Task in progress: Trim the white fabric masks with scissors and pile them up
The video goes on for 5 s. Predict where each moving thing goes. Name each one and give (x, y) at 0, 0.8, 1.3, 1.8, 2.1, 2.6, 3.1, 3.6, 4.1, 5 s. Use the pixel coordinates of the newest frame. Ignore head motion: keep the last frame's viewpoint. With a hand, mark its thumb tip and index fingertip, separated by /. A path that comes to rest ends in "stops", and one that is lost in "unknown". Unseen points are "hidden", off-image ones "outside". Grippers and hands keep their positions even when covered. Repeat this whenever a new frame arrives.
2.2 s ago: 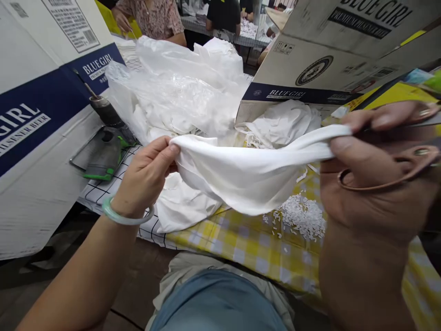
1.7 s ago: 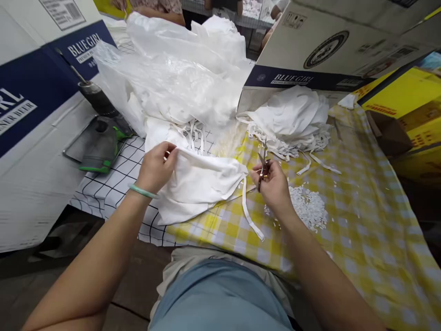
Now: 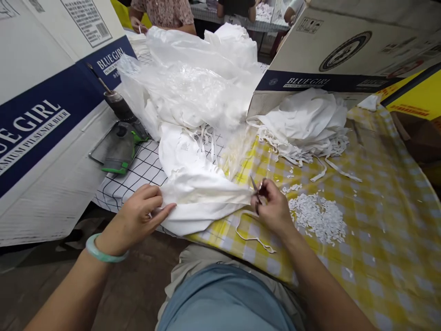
metal scissors: (257, 191) (241, 206) (258, 180) (255, 157) (279, 197) (273, 208) (284, 225) (285, 228) (286, 228) (305, 241)
white fabric mask: (205, 198) (215, 200) (221, 196) (235, 197) (241, 226) (247, 227) (255, 226) (254, 223) (253, 215) (247, 232)
left hand: (174, 206)/(158, 217) (223, 166)/(228, 169) (209, 203)/(212, 206) (258, 222)/(255, 234) (262, 189)/(272, 206) (274, 191)/(282, 205) (281, 208)/(282, 224) (281, 211)/(279, 227) (289, 213)/(288, 230) (260, 216)/(256, 227)
right hand: (250, 200)/(253, 195) (220, 205)/(240, 196) (241, 181)/(252, 176) (237, 164)/(244, 164) (260, 189)/(263, 192) (256, 207)/(259, 205) (271, 231)/(288, 231) (272, 234)/(293, 242) (274, 232)/(294, 243) (283, 238)/(297, 225)

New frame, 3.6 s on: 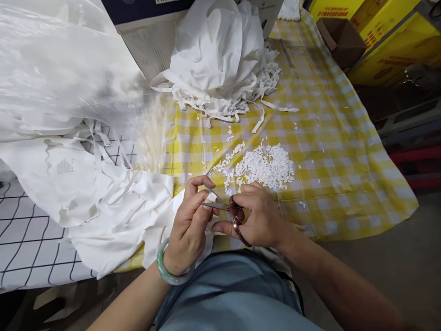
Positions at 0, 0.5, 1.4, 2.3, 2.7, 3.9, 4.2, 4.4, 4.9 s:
metal scissors: (228, 209) (229, 209) (252, 211) outside (187, 156) (188, 200) (240, 186) (237, 178) (161, 199)
white fabric mask: (189, 225) (180, 219) (189, 235) (219, 30) (223, 46) stops
white fabric mask: hidden hidden hidden (130, 203) (130, 203) (152, 208) (197, 196) (196, 196) (182, 209)
left hand: (207, 200)/(214, 219) (215, 199)/(222, 219) (185, 219)/(187, 233) outside (179, 163)/(182, 148) (170, 233)/(167, 248) (192, 225)/(208, 232) (196, 239)/(210, 247) (133, 249)/(148, 240)
right hand: (213, 227)/(239, 220) (215, 222)/(241, 220) (231, 219)/(241, 197) outside (192, 169)/(190, 160) (171, 223)/(191, 201) (204, 195)/(224, 181) (197, 194)/(216, 180) (166, 211)/(160, 209)

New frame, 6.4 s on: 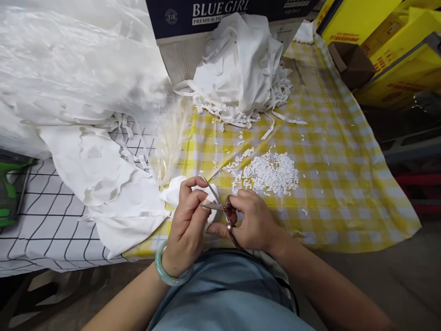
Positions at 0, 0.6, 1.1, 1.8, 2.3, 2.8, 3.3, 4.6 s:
metal scissors: (223, 209) (223, 208) (231, 206) (247, 211) (204, 193) (267, 195) (263, 194) (209, 211)
white fabric mask: (189, 195) (189, 193) (189, 191) (199, 205) (183, 207) (206, 209) (201, 211) (172, 212)
left hand: (207, 199)/(216, 211) (210, 202)/(219, 210) (220, 197)/(228, 207) (174, 205)/(183, 203) (150, 189)/(159, 186) (184, 210)/(187, 209) (153, 247)/(165, 244) (177, 238)/(191, 242)
right hand: (208, 228)/(234, 221) (214, 225)/(234, 222) (221, 218)/(243, 223) (229, 212)/(238, 206) (197, 202)/(205, 202) (238, 199)/(251, 201) (236, 201)/(248, 202) (192, 211)/(197, 212)

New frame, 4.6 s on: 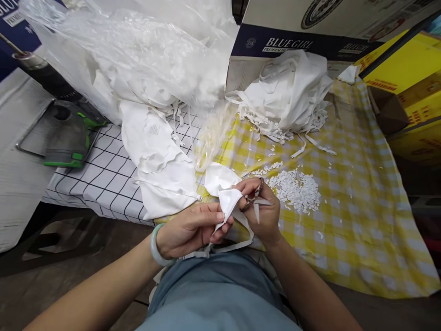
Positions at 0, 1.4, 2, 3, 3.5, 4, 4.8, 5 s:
metal scissors: (254, 200) (259, 208) (259, 208) (239, 224) (351, 81) (275, 130) (292, 138) (291, 150)
white fabric mask: (226, 191) (217, 193) (214, 190) (214, 200) (261, 109) stops
left hand: (225, 213)/(232, 221) (252, 194)/(253, 211) (254, 197)/(257, 215) (221, 205)/(224, 201) (300, 76)/(289, 85) (282, 137)/(285, 135) (253, 151)/(258, 140) (263, 134)/(263, 126)
right hand: (238, 196)/(244, 197) (247, 226)/(267, 222) (249, 225)/(270, 224) (242, 231)/(248, 221) (331, 59)/(339, 71) (272, 148)/(269, 143) (275, 139)/(290, 129) (277, 150)/(288, 142)

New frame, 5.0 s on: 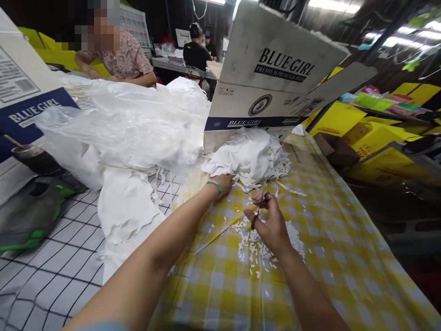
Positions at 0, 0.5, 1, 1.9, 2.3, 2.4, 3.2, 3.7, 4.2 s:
metal scissors: (258, 208) (205, 226) (216, 257) (216, 241) (238, 245) (237, 249) (223, 257) (231, 220) (238, 251)
white fabric mask: (129, 210) (128, 228) (160, 283) (181, 295) (163, 267) (171, 280) (183, 289) (197, 274) (209, 274)
white fabric mask: hidden (132, 275) (137, 306) (148, 313) (198, 327) stops
left hand: (239, 186)/(238, 178) (138, 199)/(135, 201) (207, 316)/(213, 315) (187, 260)/(187, 252) (157, 232)/(152, 230) (158, 293)/(159, 292) (202, 239)/(202, 243) (190, 265)/(188, 278) (216, 240)/(220, 254)
right hand: (246, 209)/(255, 199) (196, 238)/(208, 234) (202, 264)/(213, 252) (205, 262)/(213, 251) (215, 253)/(228, 249) (217, 258)/(230, 252) (215, 259)/(223, 246) (209, 234)/(219, 228) (219, 261)/(232, 254)

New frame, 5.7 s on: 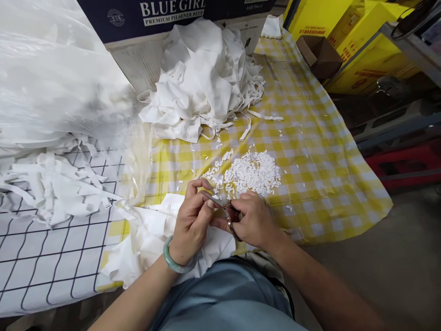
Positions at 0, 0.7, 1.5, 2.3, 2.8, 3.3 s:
metal scissors: (225, 209) (226, 178) hidden hidden (104, 176) (168, 193)
white fabric mask: (176, 225) (177, 214) (105, 198) (47, 288) (85, 279) (136, 265)
white fabric mask: (141, 257) (141, 257) (148, 269) outside stops
left hand: (213, 199)/(219, 212) (184, 192)/(186, 206) (85, 250)/(95, 252) outside/(51, 266) (44, 270)/(77, 266) (117, 234)/(141, 247)
right hand: (215, 219)/(238, 224) (201, 193)/(215, 187) unknown

